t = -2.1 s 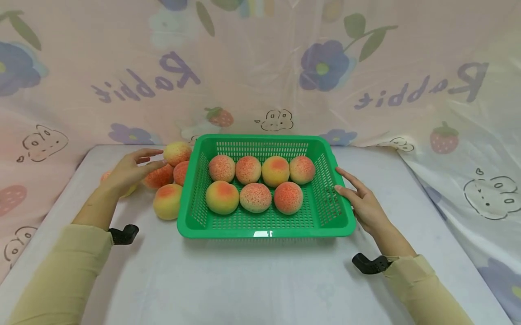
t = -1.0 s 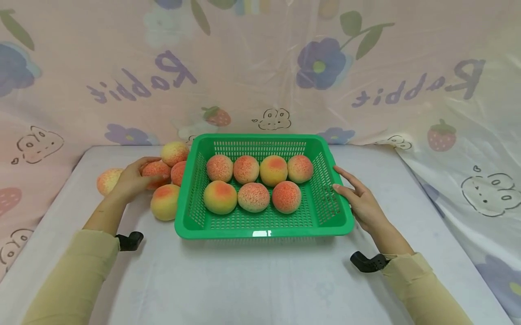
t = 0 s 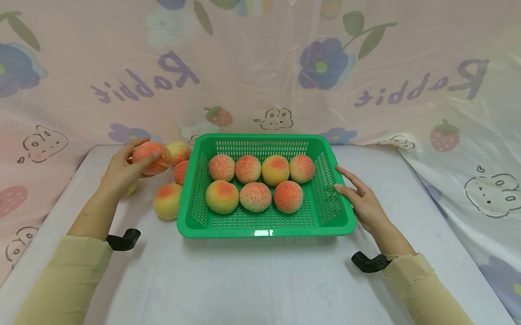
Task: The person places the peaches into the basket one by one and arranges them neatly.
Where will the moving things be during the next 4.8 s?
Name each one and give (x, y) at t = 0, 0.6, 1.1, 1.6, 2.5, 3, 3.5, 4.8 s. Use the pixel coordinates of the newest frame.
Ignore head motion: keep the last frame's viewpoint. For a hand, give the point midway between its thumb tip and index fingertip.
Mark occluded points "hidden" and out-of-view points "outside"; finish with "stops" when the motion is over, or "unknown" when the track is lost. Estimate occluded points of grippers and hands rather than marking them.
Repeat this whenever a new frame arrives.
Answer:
red and cream peach: (151, 158) (163, 155) (186, 153) (205, 152) (248, 153) (272, 159) (295, 164) (319, 188)
left hand: (155, 144) (167, 141) (192, 140) (213, 139) (260, 142) (285, 150) (308, 157) (334, 187)

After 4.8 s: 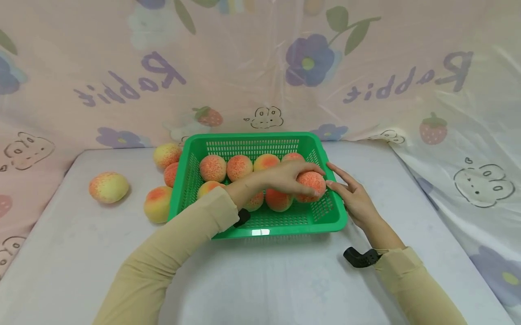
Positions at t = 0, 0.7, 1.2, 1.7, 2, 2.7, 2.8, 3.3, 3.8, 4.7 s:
red and cream peach: (309, 186) (308, 186) (308, 187) (308, 197) (307, 205) (305, 211) stops
left hand: (324, 184) (323, 186) (323, 187) (320, 191) (319, 194) (301, 174) (296, 168) (268, 145) (233, 128) (186, 134)

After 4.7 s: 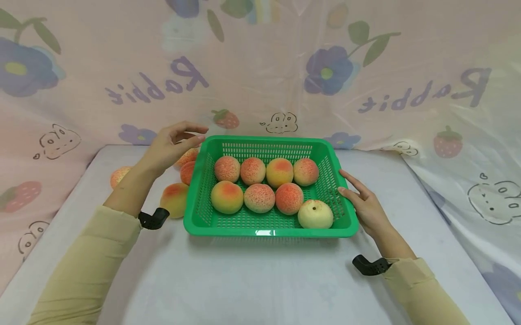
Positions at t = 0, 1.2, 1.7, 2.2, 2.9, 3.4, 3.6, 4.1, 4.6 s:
yellow peach with red blush: (174, 200) (174, 200) (175, 200) (175, 200) (173, 199) (169, 192) (167, 191) (166, 181) (176, 175)
left hand: (207, 134) (184, 177) (183, 191) (183, 193) (178, 192) (170, 184) (167, 182) (167, 172) (178, 168)

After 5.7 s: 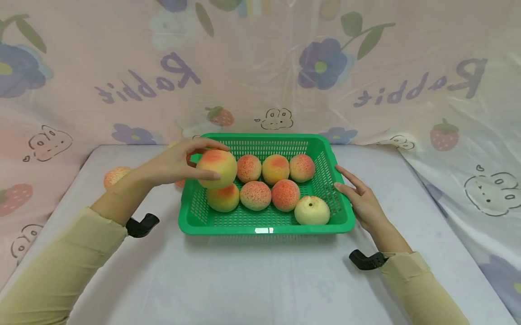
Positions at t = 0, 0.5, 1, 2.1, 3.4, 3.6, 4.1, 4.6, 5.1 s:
yellow peach with red blush: (217, 169) (239, 178) (260, 192) (272, 208) stops
left hand: (225, 164) (250, 175) (273, 191) (281, 204) (278, 203) (276, 198) (260, 180) (224, 162) (198, 151)

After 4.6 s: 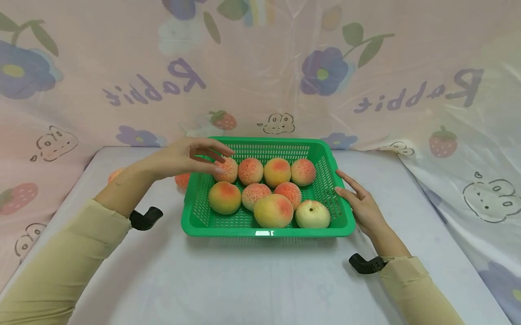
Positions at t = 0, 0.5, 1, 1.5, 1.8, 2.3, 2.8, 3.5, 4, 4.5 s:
pale yellow speckled peach: (183, 155) (183, 155) (183, 155) (183, 155) (183, 155) (183, 153) (183, 153) (179, 152) (172, 146) (171, 140)
left hand: (228, 164) (202, 153) (188, 149) (183, 146) (183, 144) (186, 145) (186, 147) (182, 144) (174, 138) (173, 131)

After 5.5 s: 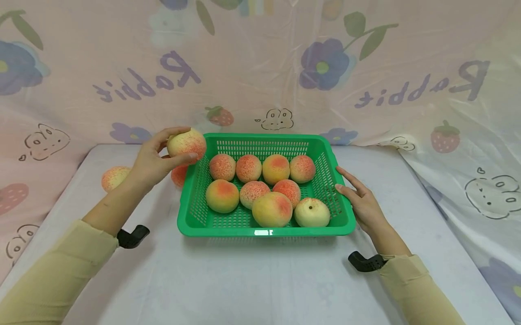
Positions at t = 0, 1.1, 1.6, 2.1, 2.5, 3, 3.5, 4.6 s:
pale yellow speckled peach: (186, 145) (224, 185) (232, 205) (233, 209) stops
left hand: (194, 142) (232, 188) (242, 207) (243, 212) (238, 203) (237, 208) (237, 213) (210, 180)

